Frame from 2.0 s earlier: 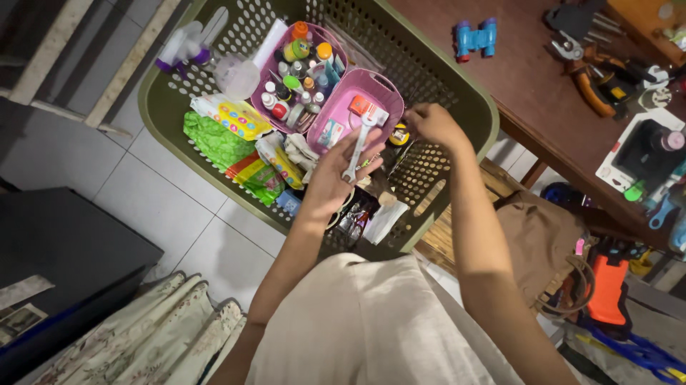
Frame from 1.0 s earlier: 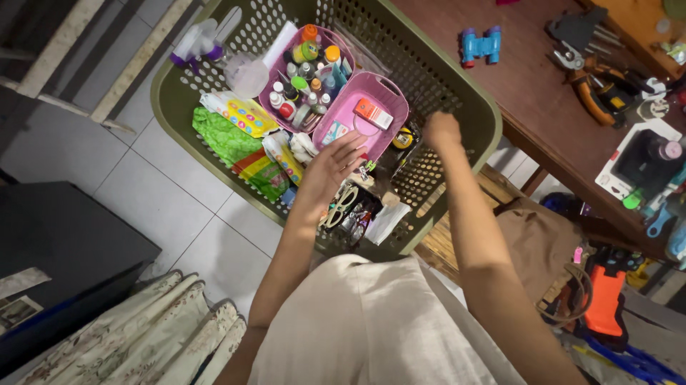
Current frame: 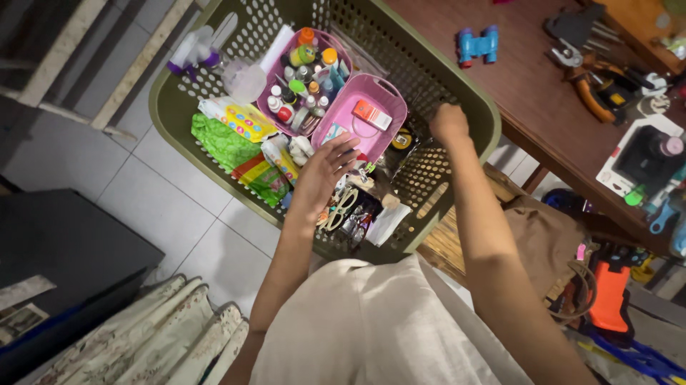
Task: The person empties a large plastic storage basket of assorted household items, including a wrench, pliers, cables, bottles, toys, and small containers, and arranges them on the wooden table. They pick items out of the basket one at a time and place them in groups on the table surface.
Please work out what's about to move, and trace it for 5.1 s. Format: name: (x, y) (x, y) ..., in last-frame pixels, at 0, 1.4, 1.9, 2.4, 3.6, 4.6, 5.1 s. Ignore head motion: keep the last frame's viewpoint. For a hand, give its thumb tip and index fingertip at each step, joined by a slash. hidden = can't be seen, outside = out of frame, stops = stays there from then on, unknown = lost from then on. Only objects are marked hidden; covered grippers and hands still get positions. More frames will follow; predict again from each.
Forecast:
small coiled white cable: (652, 104) (652, 104) hidden hidden (482, 166) hidden hidden
left hand: (327, 145)/(347, 137) (446, 175)/(461, 165) (460, 186)/(472, 174) (472, 187)/(484, 175) (471, 183)/(475, 147) (394, 160)/(400, 157) (398, 155)/(406, 139)
right hand: (436, 117)/(435, 112) (633, 120)/(644, 111) (635, 103)/(655, 84) (650, 104)/(660, 91) (488, 186)/(492, 148) (503, 203)/(508, 187) (511, 193)/(513, 178)

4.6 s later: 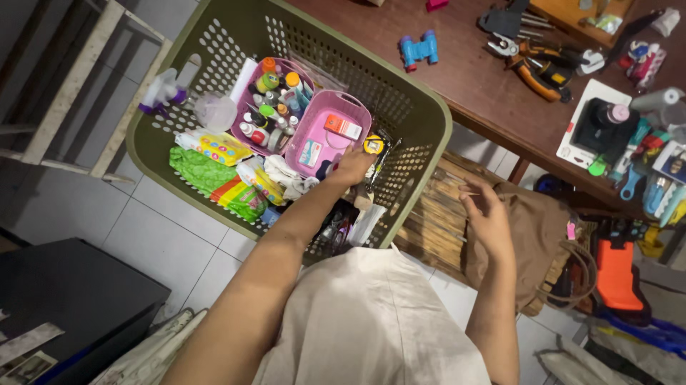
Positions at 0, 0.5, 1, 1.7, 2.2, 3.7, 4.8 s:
white plug adapter: (592, 61) (592, 61) (592, 61) (592, 61) hidden (630, 52) (462, 133)
left hand: (366, 166)/(372, 163) (363, 161)/(369, 145) (421, 175)/(423, 159) (446, 162)/(437, 131) (447, 161)/(442, 134) (443, 161)/(439, 135) (461, 169)/(448, 129)
right hand: (462, 196)/(465, 180) (468, 185)/(468, 171) (511, 161)/(512, 149) (617, 93)/(632, 79) (596, 69)/(608, 38) (618, 66)/(653, 38) (505, 118)/(469, 117)

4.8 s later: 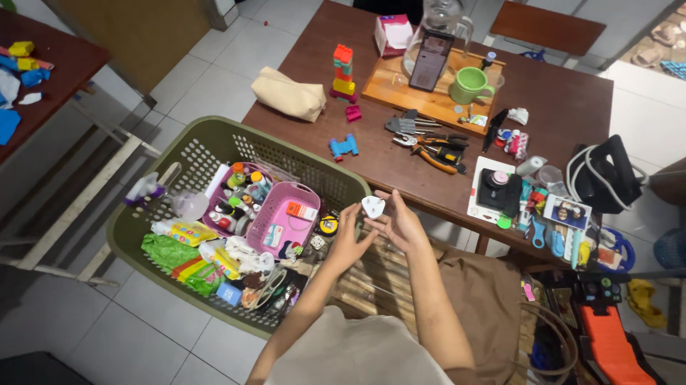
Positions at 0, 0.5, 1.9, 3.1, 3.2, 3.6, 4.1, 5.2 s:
white plug adapter: (373, 206) (327, 214) (252, 259) hidden hidden hidden hidden (259, 263)
stubby black and yellow screwdriver: (449, 156) (449, 156) (449, 156) (449, 156) (447, 155) (441, 153) (446, 152) (305, 198)
left hand: (375, 233)/(358, 203) (330, 225)/(318, 203) (222, 249)/(221, 238) (274, 243)/(274, 230) (280, 241)/(279, 229) (294, 245)/(292, 235) (318, 239)/(318, 228) (212, 260)/(212, 254)
right hand: (397, 191)/(375, 194) (347, 204)/(330, 202) (316, 241)/(314, 237) (409, 165)/(408, 159) (430, 156)/(429, 150) (450, 156)/(447, 146) (443, 159)/(447, 146) (305, 192)/(311, 190)

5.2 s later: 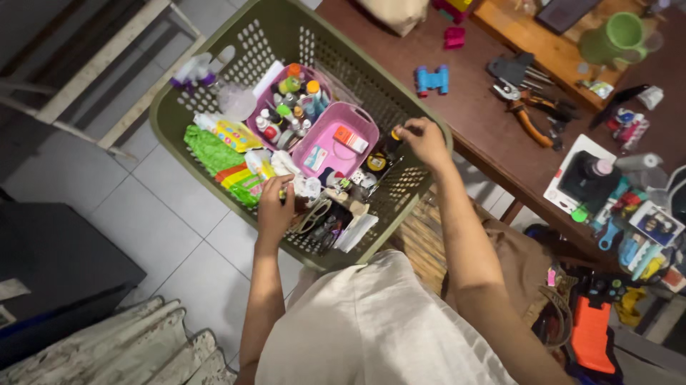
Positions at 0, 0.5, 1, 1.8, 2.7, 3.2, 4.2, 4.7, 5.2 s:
stubby black and yellow screwdriver: (394, 137) (379, 158) hidden hidden hidden hidden hidden hidden hidden
bunch of keys: (556, 128) (556, 128) (556, 128) (556, 128) hidden hidden (495, 131) (401, 157) (395, 159)
left hand: (291, 185)/(291, 178) (288, 193)/(290, 186) (287, 191)/(288, 183) (296, 195)/(293, 190) (298, 198)/(295, 190) (299, 197)/(297, 190) (299, 196)/(297, 191) stops
right hand: (400, 132)/(405, 130) (384, 164)/(386, 161) (383, 152)/(383, 148) (574, 156)/(576, 137) (570, 149)/(575, 137) (573, 143)/(579, 141) (515, 122)/(510, 123) (427, 131)/(399, 130) (396, 143)/(389, 145)

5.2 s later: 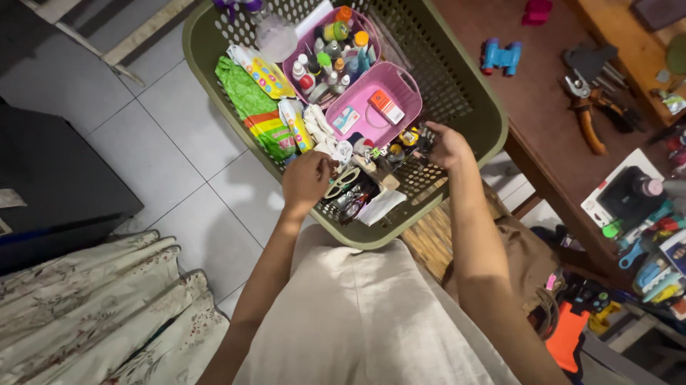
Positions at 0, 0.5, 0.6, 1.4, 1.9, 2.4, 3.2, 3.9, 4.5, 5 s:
dark folded glasses: (630, 115) (630, 115) (630, 115) (630, 115) (639, 106) (650, 96) (489, 121) (421, 137) hidden hidden
left hand: (326, 161)/(328, 161) (326, 159)/(327, 149) (327, 158)/(328, 148) (344, 159)/(344, 152) (412, 192)/(417, 184) (406, 190)/(411, 179) (341, 167)/(341, 159) (338, 172)/(339, 166) (337, 170)/(337, 164) (337, 169)/(336, 161)
right hand: (433, 124)/(424, 124) (423, 134)/(422, 140) (425, 131)/(424, 134) (592, 127)/(591, 121) (634, 122)/(631, 117) (666, 120)/(672, 112) (509, 121)/(505, 117) (427, 136)/(428, 131) (447, 113)/(445, 106) (567, 105)/(585, 89)

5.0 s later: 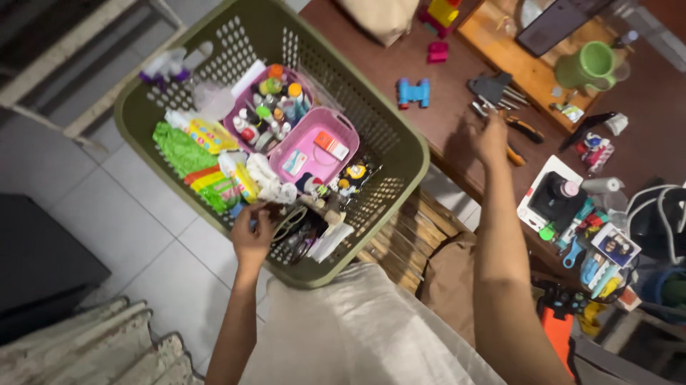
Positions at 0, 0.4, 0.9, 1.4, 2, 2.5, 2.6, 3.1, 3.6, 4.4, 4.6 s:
orange and black pliers: (492, 115) (492, 115) (496, 123) (487, 113) (430, 144) (416, 157) (413, 154) (394, 141) (366, 192) (343, 203) (342, 204)
right hand: (471, 123)/(483, 108) (496, 152)/(517, 115) (486, 153)/(521, 119) (483, 134)/(477, 135) (426, 160)/(406, 144) (406, 165)/(399, 162) (403, 167)/(395, 163) (398, 171)/(401, 160) (362, 198)/(375, 191) (355, 217)/(359, 215) (354, 220)/(353, 214)

